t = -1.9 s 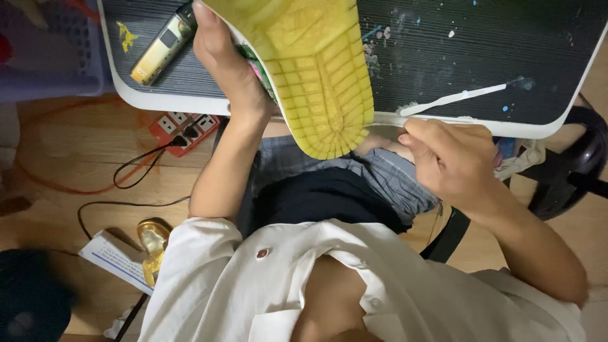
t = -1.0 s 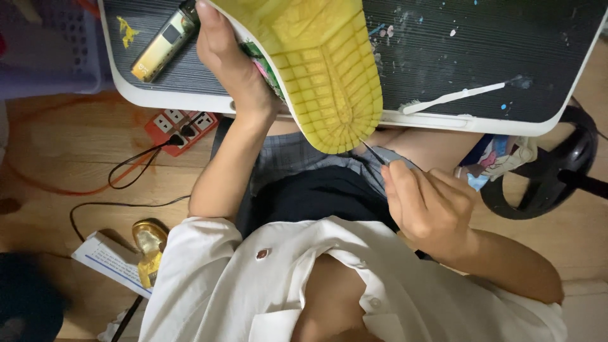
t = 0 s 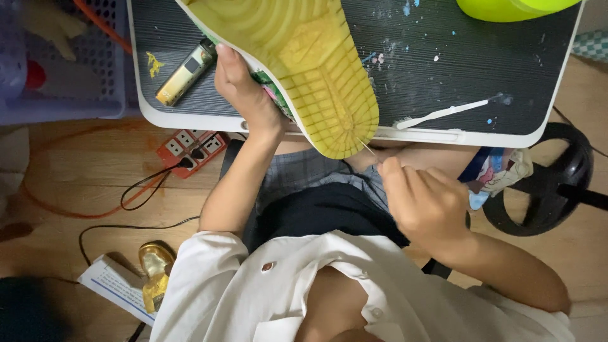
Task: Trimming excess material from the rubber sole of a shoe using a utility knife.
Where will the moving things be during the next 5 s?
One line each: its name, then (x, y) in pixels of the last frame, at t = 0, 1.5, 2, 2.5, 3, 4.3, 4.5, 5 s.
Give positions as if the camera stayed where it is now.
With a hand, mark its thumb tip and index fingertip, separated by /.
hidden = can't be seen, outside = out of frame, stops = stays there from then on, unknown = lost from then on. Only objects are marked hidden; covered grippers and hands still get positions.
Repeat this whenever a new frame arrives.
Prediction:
right hand: (383, 162)/(396, 173) (386, 157)/(388, 153) (379, 155)/(389, 170) (376, 155)/(388, 167) (380, 152)/(388, 170) (374, 157)/(384, 167) (382, 158)/(384, 155) (380, 158)/(382, 154)

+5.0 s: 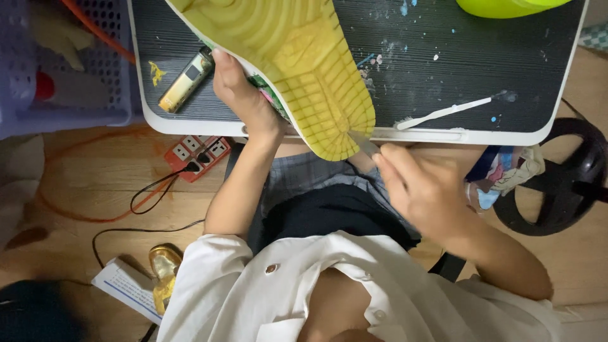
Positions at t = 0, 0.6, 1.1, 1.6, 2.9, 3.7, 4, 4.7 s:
yellow-handled utility knife: (399, 170) (392, 177) (400, 171) (399, 173) (395, 183) stops
right hand: (380, 159)/(381, 154) (374, 158)/(385, 180) (381, 156)/(384, 159) (380, 159)/(382, 159) (381, 166)/(385, 171) (374, 168)/(380, 169) (371, 167)/(377, 174) (379, 165)/(381, 166)

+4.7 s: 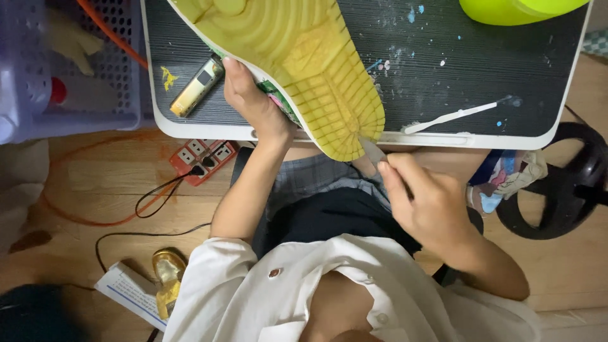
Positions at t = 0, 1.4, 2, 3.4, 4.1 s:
sneaker with yellow rubber sole: (299, 53) (300, 50) (300, 48) (305, 56) (305, 70)
yellow-handled utility knife: (400, 181) (401, 178) (400, 181) (405, 177) (417, 177)
right hand: (386, 168)/(388, 169) (385, 166)/(387, 165) (384, 164)/(389, 163) (385, 159)/(389, 164) (405, 160)/(408, 162)

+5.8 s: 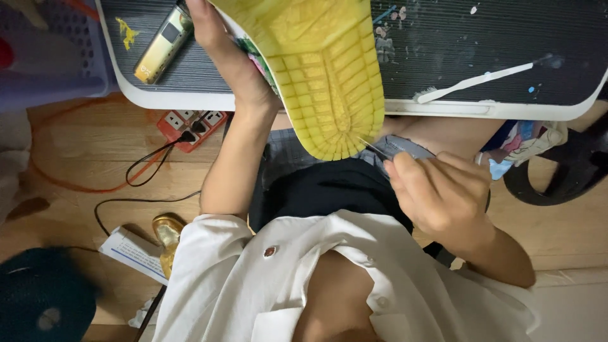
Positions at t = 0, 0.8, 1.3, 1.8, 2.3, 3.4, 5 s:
sneaker with yellow rubber sole: (306, 23) (309, 16) (308, 13) (300, 8) (299, 4) (318, 21) (331, 28)
yellow-handled utility knife: (418, 179) (458, 157) (489, 112) (469, 69) (477, 58) (460, 84) (460, 93)
left hand: outside (196, 1)/outside (198, 4)/outside (191, 4)/outside outside outside/(256, 15) (234, 6)/(239, 24)
right hand: (390, 162)/(401, 162) (437, 139)/(435, 154) (431, 123)/(464, 136) (406, 104)/(428, 117) (412, 101)/(419, 118) (408, 115)/(417, 143) (431, 122)/(420, 147)

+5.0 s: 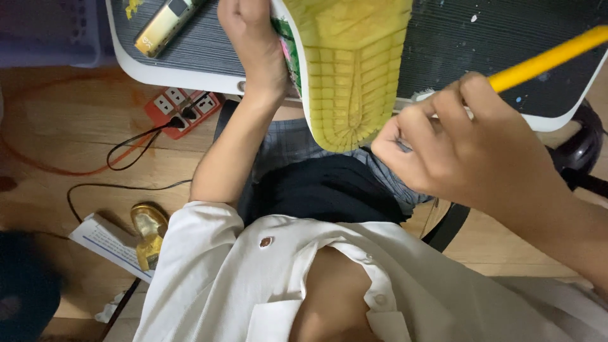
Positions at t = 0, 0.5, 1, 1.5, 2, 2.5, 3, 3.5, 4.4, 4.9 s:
sneaker with yellow rubber sole: (350, 19) (346, 15) (343, 11) (339, 7) (340, 6) (338, 2) outside outside outside outside
yellow-handled utility knife: (470, 92) (475, 113) (483, 151) (464, 160) (462, 152) (466, 128) (466, 122) (455, 127) (460, 127) (456, 132)
right hand: (440, 118)/(427, 143) (437, 123)/(441, 152) (467, 136)/(456, 146) (432, 137)/(439, 141) (420, 132)/(435, 136) (464, 133)/(432, 130) (438, 117)/(431, 128) (448, 120)/(426, 132) (419, 119)/(422, 125) (411, 130)/(422, 132)

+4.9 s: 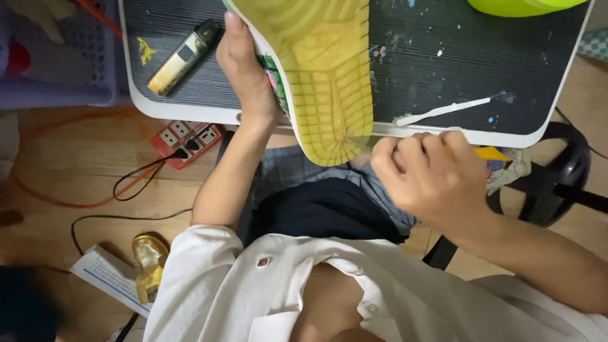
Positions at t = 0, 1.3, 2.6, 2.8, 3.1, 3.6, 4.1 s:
yellow-handled utility knife: (427, 149) (433, 157) (445, 153) (435, 147) (429, 149) stops
left hand: (235, 23)/(266, 34) (240, 28)/(255, 49) (231, 20)/(260, 35) (232, 18)/(263, 32) (232, 18)/(263, 35) (233, 19)/(266, 37) (235, 18)/(262, 45)
right hand: (389, 149)/(399, 151) (415, 147)/(409, 154) (384, 151)/(412, 153) (400, 138)/(392, 141) (384, 152)/(372, 129) (411, 144)/(354, 132) (398, 141)/(353, 133)

